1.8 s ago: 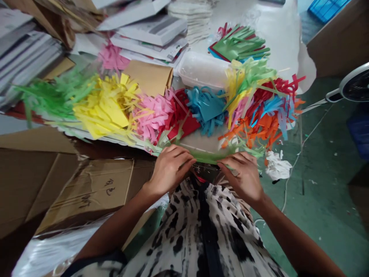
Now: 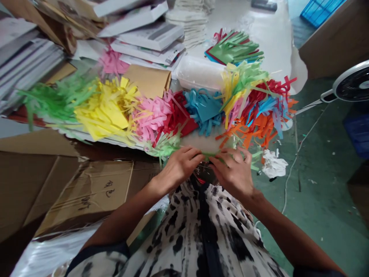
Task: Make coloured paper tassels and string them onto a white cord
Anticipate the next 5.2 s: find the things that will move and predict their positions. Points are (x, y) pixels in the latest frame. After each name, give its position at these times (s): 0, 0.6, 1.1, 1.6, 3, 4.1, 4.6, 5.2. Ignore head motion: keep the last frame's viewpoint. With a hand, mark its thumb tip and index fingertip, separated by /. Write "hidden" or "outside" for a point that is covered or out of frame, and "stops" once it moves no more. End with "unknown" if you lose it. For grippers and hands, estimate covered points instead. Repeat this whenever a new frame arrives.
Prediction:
light green paper tassel: (206, 157) (205, 154) (206, 156) (211, 155) (205, 154) (192, 189) (194, 204) (198, 192)
left hand: (202, 159)/(205, 159) (197, 153)/(190, 154) (197, 157)/(202, 158) (202, 158)/(204, 158) (197, 161)/(205, 158) (194, 182)/(196, 184) (202, 189)/(198, 185) (201, 171)/(192, 169)
right hand: (213, 162)/(211, 158) (216, 153)/(220, 157) (217, 160)/(211, 157) (221, 160)/(218, 158) (213, 161)/(207, 158) (204, 180)/(199, 180) (204, 176)/(205, 180) (198, 169)/(192, 162)

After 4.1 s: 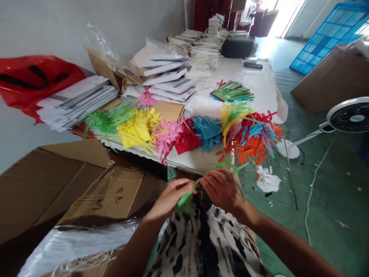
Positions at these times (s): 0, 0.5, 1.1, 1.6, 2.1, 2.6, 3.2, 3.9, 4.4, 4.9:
light green paper tassel: (193, 191) (193, 199) (197, 185) (188, 178) (182, 168) (176, 168) (178, 153) (190, 162) (191, 164) (195, 170)
left hand: (195, 183)/(197, 189) (200, 187)/(198, 187) (199, 167)/(193, 168) (193, 160)/(189, 162) (186, 151)/(185, 151) (180, 151)/(181, 156) (182, 150)/(185, 151) (196, 158)/(199, 158) (200, 159)/(202, 157) (200, 158)/(203, 158)
right hand: (203, 182)/(199, 183) (203, 175)/(203, 179) (198, 167)/(194, 164) (199, 158)/(198, 154) (190, 124)/(190, 129) (206, 108)/(206, 109) (183, 140)/(183, 141) (197, 153)/(196, 154) (200, 152)/(200, 156) (199, 160)/(200, 158)

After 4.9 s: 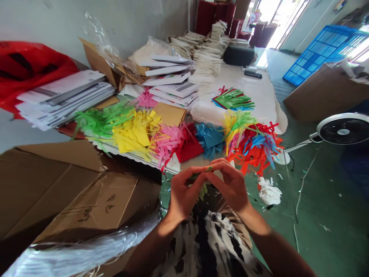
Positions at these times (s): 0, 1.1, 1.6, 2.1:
light green paper tassel: (204, 185) (213, 185) hidden hidden
left hand: (209, 172)/(210, 171) (211, 189)/(212, 201) (163, 212)/(169, 214) (17, 272)/outside
right hand: (208, 174)/(208, 172) (214, 181)/(211, 181) unknown

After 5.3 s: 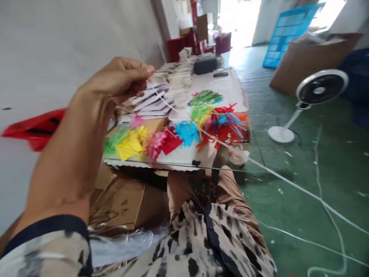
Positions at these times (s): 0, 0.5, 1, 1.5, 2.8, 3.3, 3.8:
white cord: (236, 152) (243, 172) (230, 182) (228, 177) hidden hidden (228, 159)
left hand: (162, 74)/(154, 82) (297, 156)/(297, 160) (181, 151)/(174, 162) (225, 174)/(219, 182) (226, 159)/(219, 165) (221, 157)/(213, 164) (225, 156)/(218, 162)

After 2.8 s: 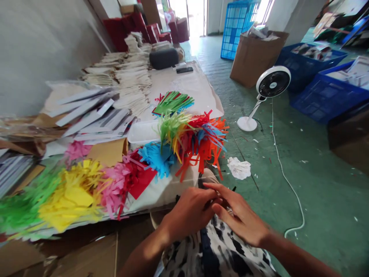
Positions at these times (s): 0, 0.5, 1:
left hand: (218, 201)/(212, 211) (212, 198)/(205, 211) (217, 194)/(210, 205)
right hand: (215, 203)/(206, 187) (212, 202)/(205, 198) (222, 197)/(223, 204)

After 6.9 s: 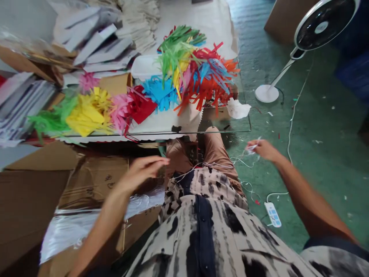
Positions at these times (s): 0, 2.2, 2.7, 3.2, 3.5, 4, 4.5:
white cord: (210, 164) hidden (206, 169) (220, 168) (222, 163) (214, 160) (218, 154)

